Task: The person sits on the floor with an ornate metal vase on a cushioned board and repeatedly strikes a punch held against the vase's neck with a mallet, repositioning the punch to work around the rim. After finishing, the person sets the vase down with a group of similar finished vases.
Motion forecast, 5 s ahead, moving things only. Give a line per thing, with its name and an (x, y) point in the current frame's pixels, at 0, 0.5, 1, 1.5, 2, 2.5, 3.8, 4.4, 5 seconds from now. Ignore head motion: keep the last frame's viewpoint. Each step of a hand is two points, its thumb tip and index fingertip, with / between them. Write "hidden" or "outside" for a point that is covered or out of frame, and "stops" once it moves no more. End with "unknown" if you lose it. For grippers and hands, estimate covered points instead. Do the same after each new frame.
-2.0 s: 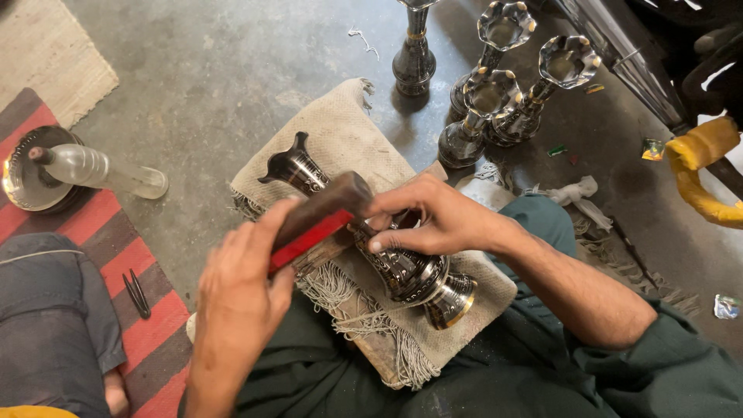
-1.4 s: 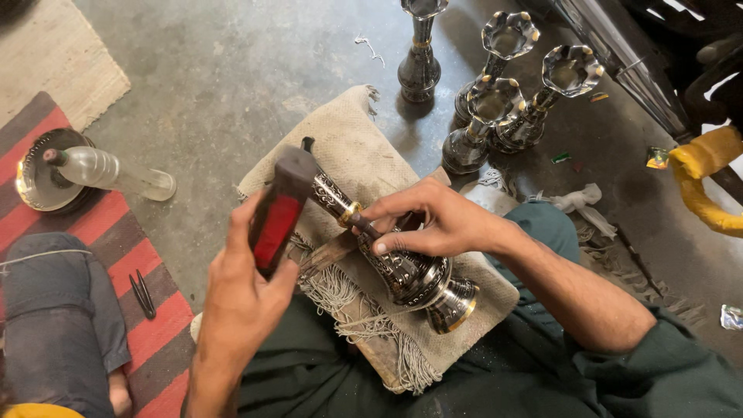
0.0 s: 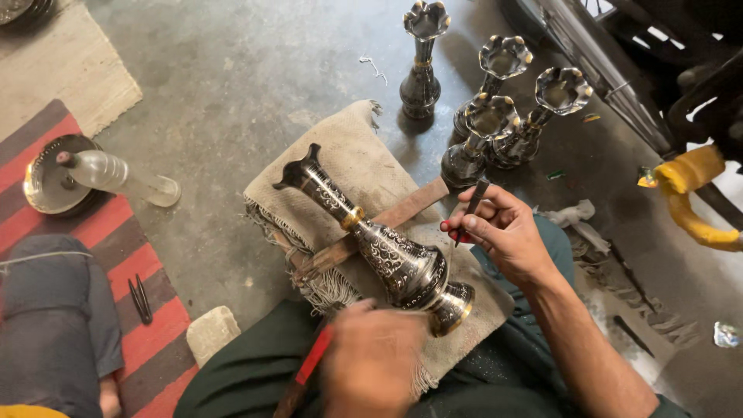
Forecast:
dark wooden mallet with red stripe: (311, 360) (314, 358) (314, 358) (325, 342) (284, 333) (318, 243) (264, 263) (275, 247) (301, 248)
small metal punch: (470, 209) (510, 216) (397, 214) (349, 244) (348, 249) (352, 251) (348, 235) stops
engraved black metal vase: (381, 247) (376, 251) (374, 253) (378, 266) stops
left hand: (400, 336)/(399, 320) (493, 302)/(492, 294) (489, 307)/(483, 304) (340, 355)/(323, 335) (318, 351)/(302, 328) (288, 288)/(264, 228) (286, 296)/(262, 260) (283, 290)/(254, 234) (284, 280)/(264, 226)
right hand: (469, 217)/(463, 195) (503, 223)/(498, 203) (398, 237)/(396, 222) (360, 268)/(344, 241) (362, 271)/(345, 240) (363, 271)/(344, 240) (361, 258)/(342, 229) (361, 262)/(343, 237) (362, 260)/(345, 237)

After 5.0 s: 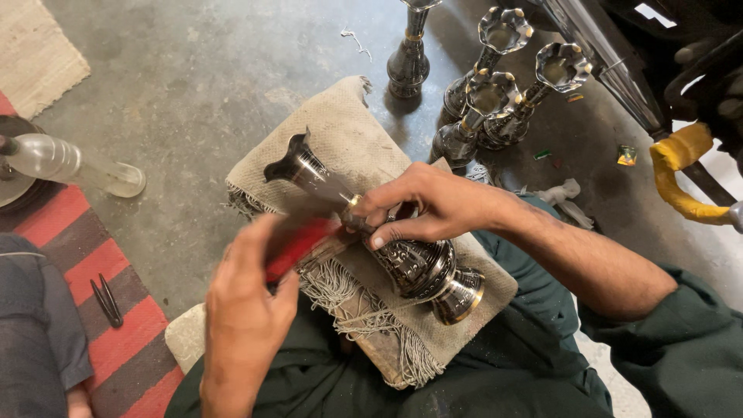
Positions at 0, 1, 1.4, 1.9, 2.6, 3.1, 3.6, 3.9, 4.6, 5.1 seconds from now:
dark wooden mallet with red stripe: (304, 236) (248, 234) (219, 239) (286, 257) (250, 299) (286, 284) (313, 233) (320, 227) (308, 228) (331, 222)
small metal punch: (358, 222) (355, 222) (364, 212) (363, 226) (391, 195) (376, 226) (376, 225) (376, 224) (373, 219) (378, 225)
left hand: (290, 271)/(268, 213) (276, 265)/(259, 199) (275, 271)/(236, 227) (307, 296)/(274, 251) (287, 328)/(262, 297) (317, 318)/(292, 286) (306, 286)/(288, 211) (303, 277)/(286, 207) (304, 269)/(286, 201) (307, 267)/(290, 201)
right hand: (378, 246)/(357, 222) (376, 243)/(354, 219) (377, 232)/(357, 209) (377, 249)/(358, 218) (395, 221)/(376, 205) (394, 252)/(373, 219) (393, 250)/(374, 218) stops

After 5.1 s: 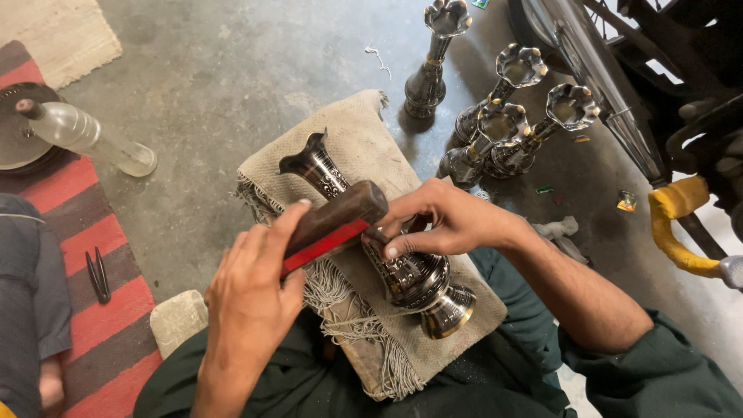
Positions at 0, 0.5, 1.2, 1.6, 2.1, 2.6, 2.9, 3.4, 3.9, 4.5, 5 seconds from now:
dark wooden mallet with red stripe: (331, 228) (302, 226) (322, 235) (317, 240) (304, 237) (339, 381) (328, 398) (345, 384) stops
small metal punch: (376, 236) (375, 234) (381, 237) (381, 236) (377, 232) (488, 219) (508, 243) (552, 261) (479, 232) (387, 237) (346, 256)
engraved black metal vase: (395, 262) (395, 262) (395, 262) (395, 262) (395, 262) (395, 262) (395, 262) (378, 255) (374, 252) (376, 253) (376, 279)
left hand: (302, 267)/(295, 201) (302, 270)/(291, 200) (299, 268)/(295, 198) (297, 268)/(301, 199) (294, 270)/(289, 204) (345, 366)/(340, 340) (431, 363)/(432, 342) (493, 319)/(493, 312) (486, 334)/(484, 320) (493, 314)/(490, 305) (347, 385)/(337, 357)
right hand: (390, 257)/(375, 230) (392, 256)/(375, 233) (395, 253)/(374, 233) (396, 252)/(375, 234) (397, 247)/(372, 232) (486, 222)/(480, 207) (502, 239)/(498, 223) (545, 261)/(543, 239) (469, 246)/(471, 225) (388, 260)/(374, 233) (363, 284)/(348, 254)

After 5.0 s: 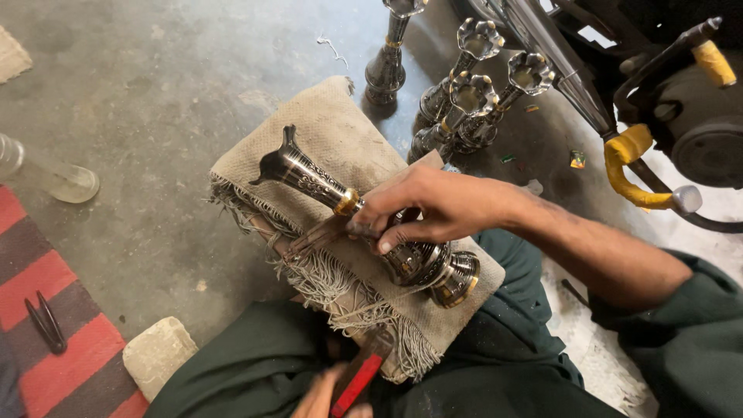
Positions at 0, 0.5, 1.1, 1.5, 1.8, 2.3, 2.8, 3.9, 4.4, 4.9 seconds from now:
dark wooden mallet with red stripe: (359, 376) (289, 285) (311, 248) (268, 232) (311, 232) (262, 245) (246, 323) (316, 225) (289, 232) (314, 227)
small metal punch: (360, 229) (360, 232) (361, 231) (357, 232) (361, 231) (359, 230) (367, 207) (360, 226) (352, 222) (364, 225)
left hand: (360, 372)/(346, 346) (326, 317)/(305, 297) (295, 279)/(262, 218) (287, 267)/(248, 212) (281, 279)/(269, 218) (285, 289)/(258, 226) (321, 298)/(282, 274) (292, 274)/(274, 206) (287, 264)/(265, 198) (281, 266)/(262, 203)
right hand: (383, 253)/(361, 227) (383, 257)/(359, 231) (382, 255)/(367, 235) (384, 253)/(361, 234) (382, 253)/(362, 232) (383, 255)/(358, 231) (382, 231)/(370, 214) (377, 246)/(350, 221) stops

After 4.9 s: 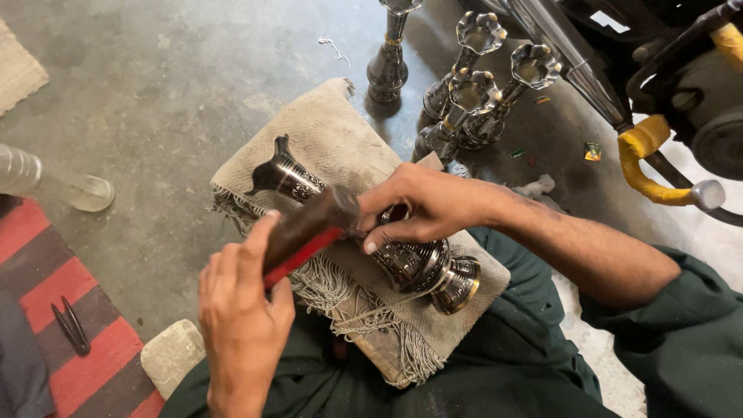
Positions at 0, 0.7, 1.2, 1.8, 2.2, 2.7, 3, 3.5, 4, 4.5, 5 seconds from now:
dark wooden mallet with red stripe: (308, 236) (297, 237) (278, 244) (247, 279) (254, 257) (309, 221) (290, 221) (259, 213) (278, 221) (313, 209) (298, 214)
small metal punch: (358, 233) (355, 228) (357, 210) (344, 220) (340, 224) (352, 224) (342, 219) (345, 217) (344, 217) (350, 218) (344, 213)
left hand: (277, 275)/(253, 214) (272, 272)/(252, 212) (274, 288)/(249, 235) (305, 301)/(274, 271) (290, 294)/(257, 265) (280, 274)/(260, 197) (279, 267)/(247, 193) (281, 264)/(248, 186) (278, 258)/(234, 192) (284, 263)/(262, 193) (273, 261)/(248, 191)
right hand: (371, 253)/(346, 230) (370, 249)/(349, 229) (370, 227)/(350, 207) (364, 245)/(341, 224) (365, 246)/(335, 223) (367, 244)/(341, 223) (367, 242)/(346, 224) (366, 239)/(347, 221) stops

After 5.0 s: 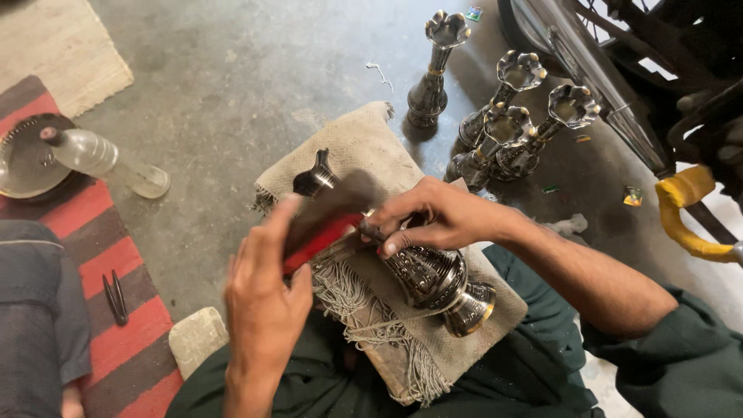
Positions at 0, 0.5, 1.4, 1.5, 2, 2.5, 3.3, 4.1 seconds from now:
dark wooden mallet with red stripe: (330, 225) (305, 228) (316, 231) (261, 239) (343, 373) (365, 396) outside (321, 287)
small metal punch: (371, 230) (371, 227) (368, 232) (368, 232) (481, 193) (509, 206) (447, 243) (380, 255)
left hand: (301, 265)/(289, 199) (303, 276)/(284, 215) (296, 271)/(281, 212) (296, 271)/(268, 217) (340, 398)/(338, 354) (525, 323)/(525, 307) (417, 364)/(412, 349) (312, 335)/(285, 283)
right hand: (389, 253)/(374, 237) (387, 251)/(368, 230) (385, 257)/(365, 233) (385, 256)/(366, 232) (473, 201)/(470, 188) (504, 218)/(505, 187) (446, 261)/(442, 241) (397, 274)/(382, 250)

